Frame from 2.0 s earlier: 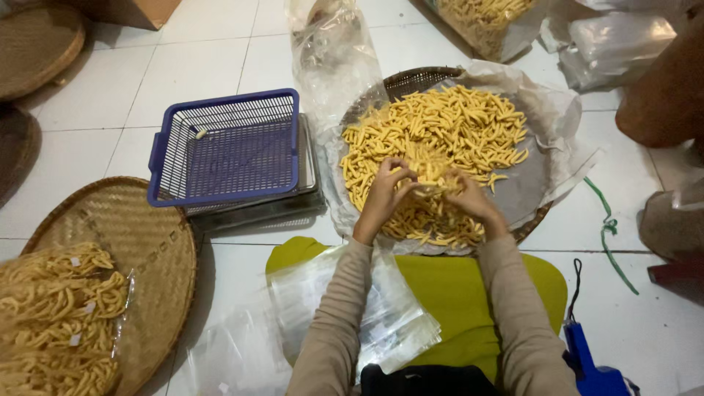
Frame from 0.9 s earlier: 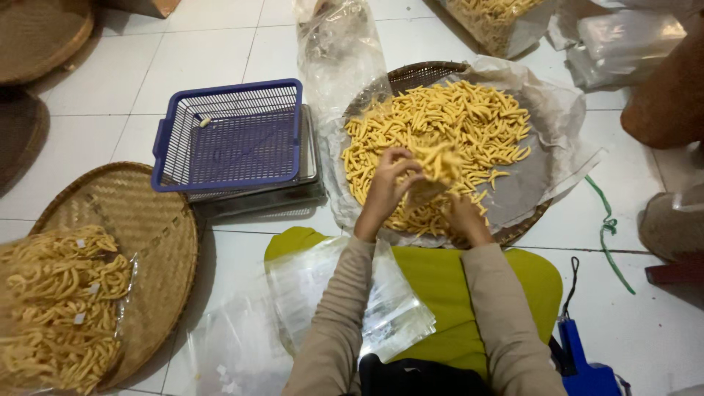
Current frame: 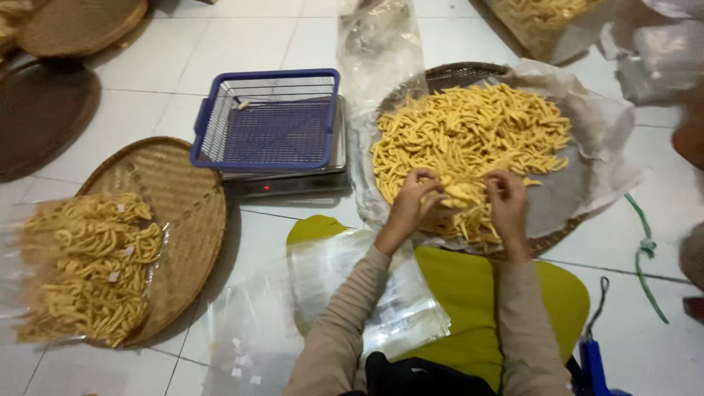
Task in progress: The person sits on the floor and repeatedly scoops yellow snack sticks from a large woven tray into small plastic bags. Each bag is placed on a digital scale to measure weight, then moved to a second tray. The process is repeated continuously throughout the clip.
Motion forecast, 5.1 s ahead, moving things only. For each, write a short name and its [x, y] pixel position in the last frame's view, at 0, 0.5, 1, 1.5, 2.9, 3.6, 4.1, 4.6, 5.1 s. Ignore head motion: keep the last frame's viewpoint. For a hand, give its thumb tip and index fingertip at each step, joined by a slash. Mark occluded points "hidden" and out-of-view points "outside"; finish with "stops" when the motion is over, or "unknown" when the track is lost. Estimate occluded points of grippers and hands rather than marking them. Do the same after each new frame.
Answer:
clear plastic bag filled with yellow snack sticks: [461, 198] [441, 192] [297, 83] [302, 142] [288, 138] [282, 141] [289, 141] stops
left hand: [445, 195]/[441, 188] [427, 188]/[426, 182] [286, 107]/[283, 99] [314, 168]/[306, 161] [311, 160]/[295, 136] [312, 162]/[302, 142] [268, 169]/[256, 160] [245, 180]/[241, 174] [309, 157]/[286, 150]
right hand: [489, 182]/[490, 178] [510, 190]/[508, 184] [495, 200]/[495, 197] [478, 209]/[479, 202] [311, 155]/[300, 131] [311, 160]/[304, 141] [422, 168]/[424, 155] [462, 205]/[469, 183] [384, 182]/[377, 171]

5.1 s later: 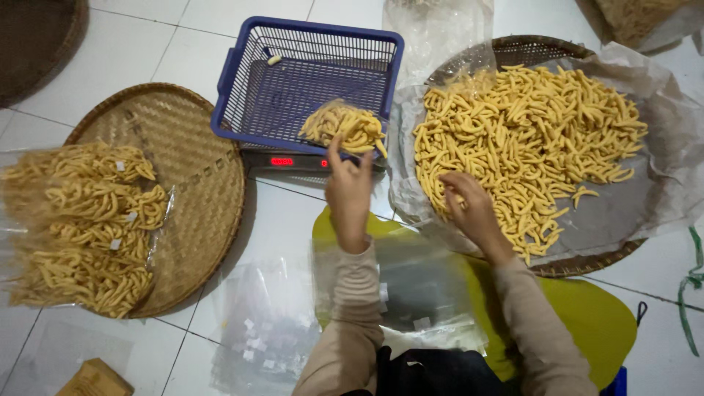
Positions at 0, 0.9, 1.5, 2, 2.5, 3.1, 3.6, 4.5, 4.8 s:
clear plastic bag filled with yellow snack sticks: [343, 128] [343, 128] [343, 128] [302, 96] [107, 182] [113, 212] [127, 232] stops
empty clear plastic bag: hidden hidden hidden hidden hidden hidden [403, 287] [411, 301] [400, 288]
left hand: [368, 153]/[339, 138] [356, 160]/[345, 144] [378, 173]/[379, 140] [247, 78]/[246, 82] [63, 183]/[57, 173] [91, 220]/[37, 215] [351, 257]/[348, 235] [332, 295]/[330, 292] [338, 223]/[300, 200]
right hand: [447, 190]/[442, 177] [486, 178]/[490, 167] [550, 241]/[561, 229] [551, 237]/[558, 232] [545, 237]/[552, 232] [537, 243]/[544, 236] [507, 238]/[506, 229] [455, 258]/[451, 231] [461, 258]/[457, 257]

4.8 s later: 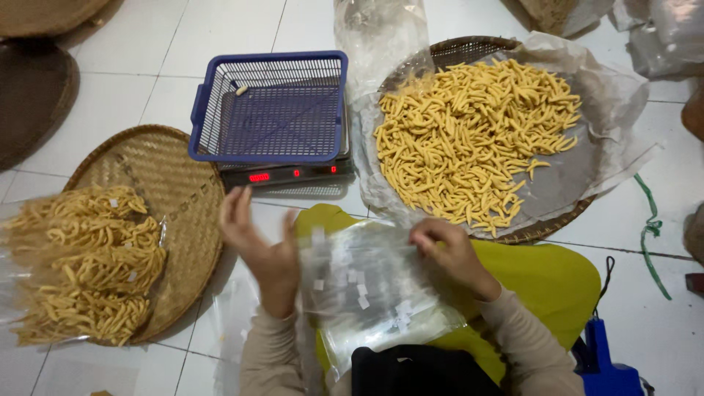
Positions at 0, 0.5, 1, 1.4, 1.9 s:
empty clear plastic bag: [368, 277] [412, 257] [429, 247] [432, 236] [430, 245]
left hand: [290, 220]/[251, 202] [404, 245]/[419, 231] [411, 253]/[421, 234] [419, 246]/[424, 220] [426, 252]/[429, 236]
right hand: [416, 239]/[414, 239] [450, 216]/[455, 201] [420, 227]/[430, 234] [427, 219]/[434, 225] [426, 246]/[438, 247]

